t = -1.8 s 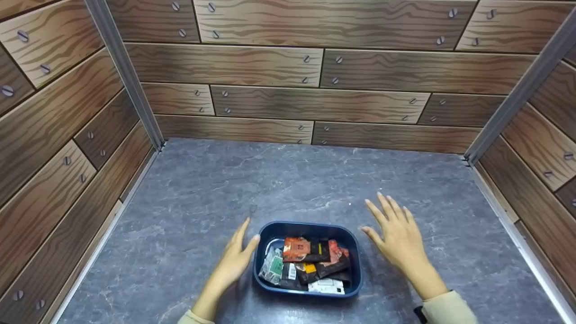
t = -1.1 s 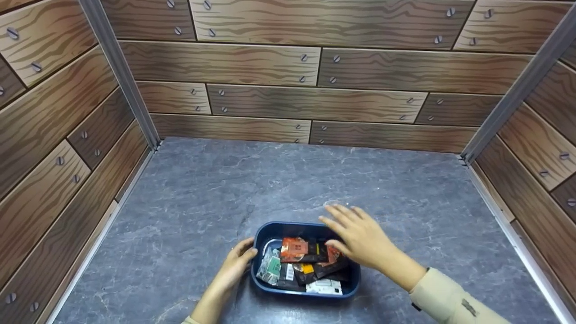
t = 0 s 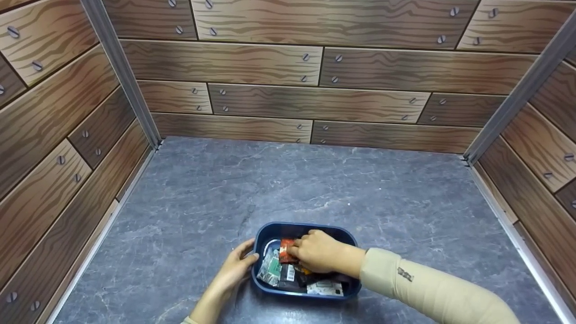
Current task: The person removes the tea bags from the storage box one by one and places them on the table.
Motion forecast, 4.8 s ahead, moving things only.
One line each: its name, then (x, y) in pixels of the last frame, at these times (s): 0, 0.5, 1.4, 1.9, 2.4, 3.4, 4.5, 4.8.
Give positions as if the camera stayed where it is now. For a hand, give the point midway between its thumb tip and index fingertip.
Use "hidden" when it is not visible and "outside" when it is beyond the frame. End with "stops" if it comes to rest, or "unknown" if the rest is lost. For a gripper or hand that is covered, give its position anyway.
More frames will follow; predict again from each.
red and black tea bag: (289, 250) (287, 249) (283, 249) (281, 235) (280, 195) (279, 171) (284, 174) (283, 174)
right hand: (303, 258) (304, 256) (297, 250) (296, 234) (292, 198) (295, 175) (297, 178) (289, 174)

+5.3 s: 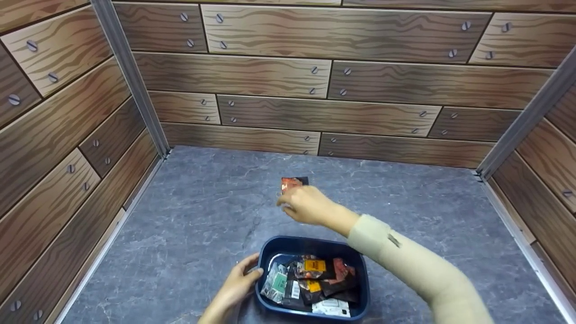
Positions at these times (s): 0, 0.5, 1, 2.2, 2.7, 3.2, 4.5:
yellow-label black tea bag: (313, 266) (313, 266) (306, 268) (304, 259) (304, 217) (316, 189) (325, 188)
right hand: (289, 210) (306, 252) (314, 274) (313, 255) (315, 218) (325, 192) (331, 202)

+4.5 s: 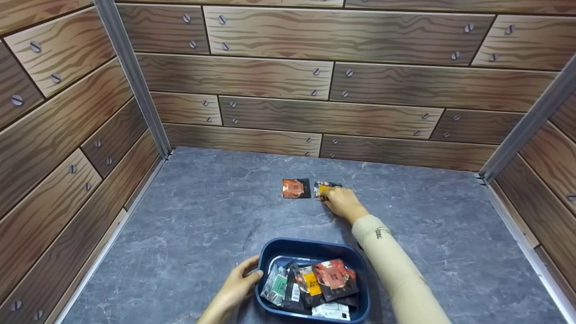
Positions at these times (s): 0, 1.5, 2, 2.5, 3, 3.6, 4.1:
red and black tea bag: (336, 278) (336, 278) (336, 278) (328, 274) (326, 271) (332, 277) (334, 235)
right hand: (332, 204) (330, 246) (334, 277) (333, 290) (334, 287) (332, 274) (343, 239)

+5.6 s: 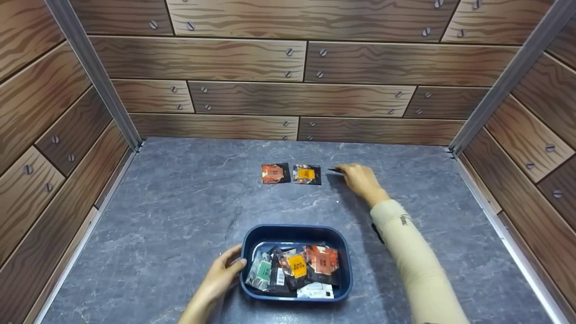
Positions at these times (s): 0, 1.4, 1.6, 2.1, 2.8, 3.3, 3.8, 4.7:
red and black tea bag: (322, 264) (322, 264) (322, 264) (322, 264) (315, 259) (313, 260) (313, 255) (343, 190)
right hand: (346, 174) (337, 193) (336, 200) (325, 237) (320, 271) (322, 269) (322, 251) (352, 191)

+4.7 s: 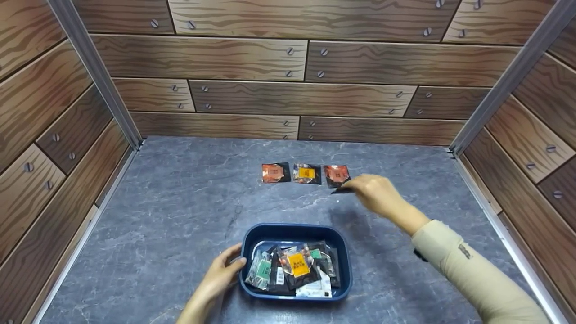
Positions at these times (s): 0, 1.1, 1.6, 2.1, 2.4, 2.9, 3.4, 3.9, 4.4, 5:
red and black tea bag: (343, 190) (368, 177) (370, 176) stops
right hand: (352, 191) (379, 182) (377, 186) (368, 187) (359, 193) (329, 211) (308, 244) (305, 269) (305, 276) (305, 262)

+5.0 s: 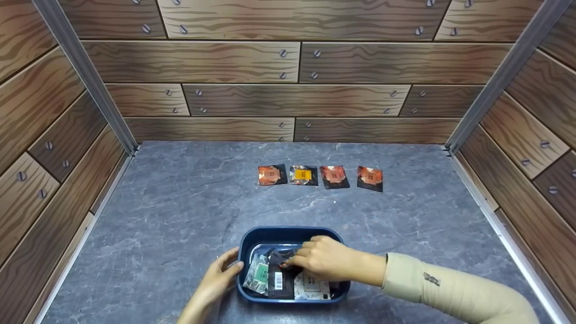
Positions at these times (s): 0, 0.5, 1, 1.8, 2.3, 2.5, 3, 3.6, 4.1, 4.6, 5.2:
yellow-label black tea bag: (289, 265) (293, 240) (322, 209) (381, 183) (394, 181) (395, 184) (399, 183) (397, 182) (401, 185) stops
right hand: (303, 265) (306, 247) (338, 211) (391, 186) (407, 186) (408, 188) (409, 193) (400, 190) (370, 199) (338, 226) (312, 269)

